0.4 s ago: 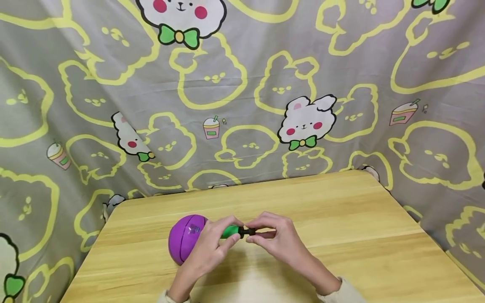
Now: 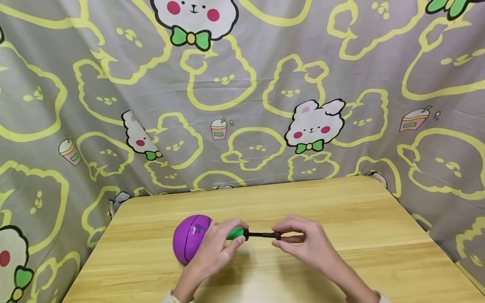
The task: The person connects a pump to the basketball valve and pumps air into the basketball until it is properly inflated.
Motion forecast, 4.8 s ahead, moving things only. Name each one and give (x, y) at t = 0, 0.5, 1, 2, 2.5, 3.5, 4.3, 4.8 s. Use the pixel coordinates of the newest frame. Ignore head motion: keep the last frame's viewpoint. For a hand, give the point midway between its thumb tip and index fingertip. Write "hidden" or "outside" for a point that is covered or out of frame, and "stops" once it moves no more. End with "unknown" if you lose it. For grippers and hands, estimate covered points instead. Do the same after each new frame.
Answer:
green and black hand pump: (238, 233) (238, 232) (242, 237) (239, 235) (236, 232) (248, 240) (244, 238) (238, 233)
left hand: (248, 236) (248, 233) (252, 239) (250, 237) (247, 234) (258, 244) (255, 242) (249, 235)
right hand: (273, 240) (288, 237) (269, 242) (276, 237) (286, 234) (261, 246) (277, 245) (290, 237)

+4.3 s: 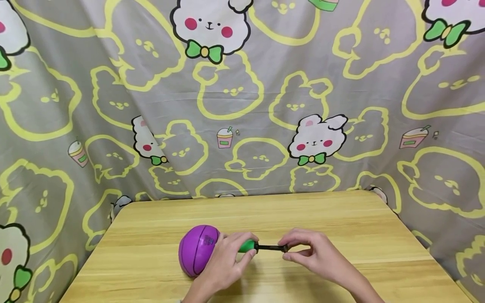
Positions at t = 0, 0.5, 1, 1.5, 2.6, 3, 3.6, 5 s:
green and black hand pump: (249, 245) (242, 239) (239, 237) (245, 242) (248, 245) (240, 239) stops
left hand: (258, 249) (253, 242) (249, 239) (255, 243) (258, 249) (251, 243) stops
right hand: (281, 253) (295, 245) (288, 239) (274, 244) (281, 252) (296, 248) (281, 245) (284, 244)

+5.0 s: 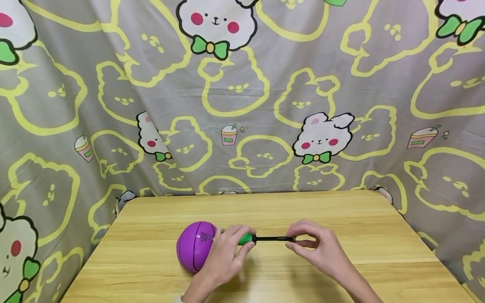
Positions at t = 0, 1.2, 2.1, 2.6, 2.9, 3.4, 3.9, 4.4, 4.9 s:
right hand: (288, 243) (269, 247) (285, 244) (293, 241) (284, 241) (264, 243) (253, 241) (252, 241) (264, 242)

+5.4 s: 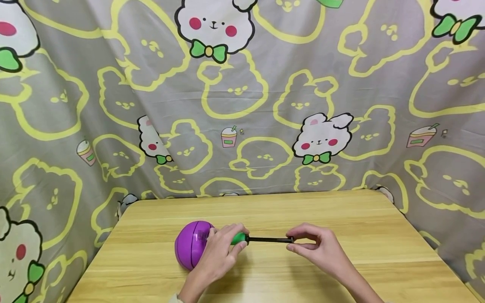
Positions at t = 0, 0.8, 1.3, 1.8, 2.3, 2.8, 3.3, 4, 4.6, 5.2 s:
green and black hand pump: (239, 238) (244, 240) (245, 240) (245, 240) (243, 235) (245, 238) (252, 244) (248, 242) (244, 237) (249, 240)
left hand: (249, 240) (255, 243) (254, 245) (254, 242) (252, 238) (256, 239) (263, 247) (258, 244) (254, 238) (259, 243)
right hand: (289, 243) (265, 244) (259, 245) (278, 245) (294, 240) (289, 239) (273, 249) (279, 246) (297, 241) (284, 245)

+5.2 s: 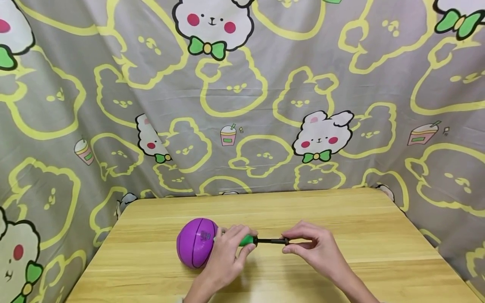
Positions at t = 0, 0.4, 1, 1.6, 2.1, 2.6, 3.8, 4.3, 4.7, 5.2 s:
left hand: (259, 242) (263, 248) (260, 244) (251, 238) (256, 241) (263, 248) (250, 236) (255, 241) (263, 248) (263, 248)
right hand: (284, 244) (272, 249) (275, 248) (296, 241) (284, 245) (268, 250) (294, 240) (285, 244) (272, 250) (271, 251)

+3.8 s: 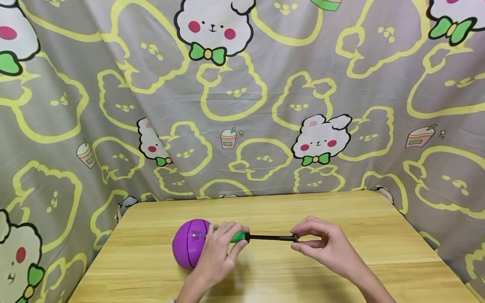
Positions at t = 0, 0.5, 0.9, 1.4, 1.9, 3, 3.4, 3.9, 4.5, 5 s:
green and black hand pump: (240, 237) (245, 240) (252, 247) (253, 247) (244, 240) (248, 243) (252, 246) (249, 244) (242, 239) (243, 239)
left hand: (250, 238) (255, 242) (263, 249) (262, 250) (254, 242) (259, 245) (263, 249) (260, 248) (251, 240) (253, 241)
right hand: (294, 241) (284, 245) (271, 251) (270, 253) (287, 247) (277, 248) (266, 252) (274, 251) (294, 244) (288, 244)

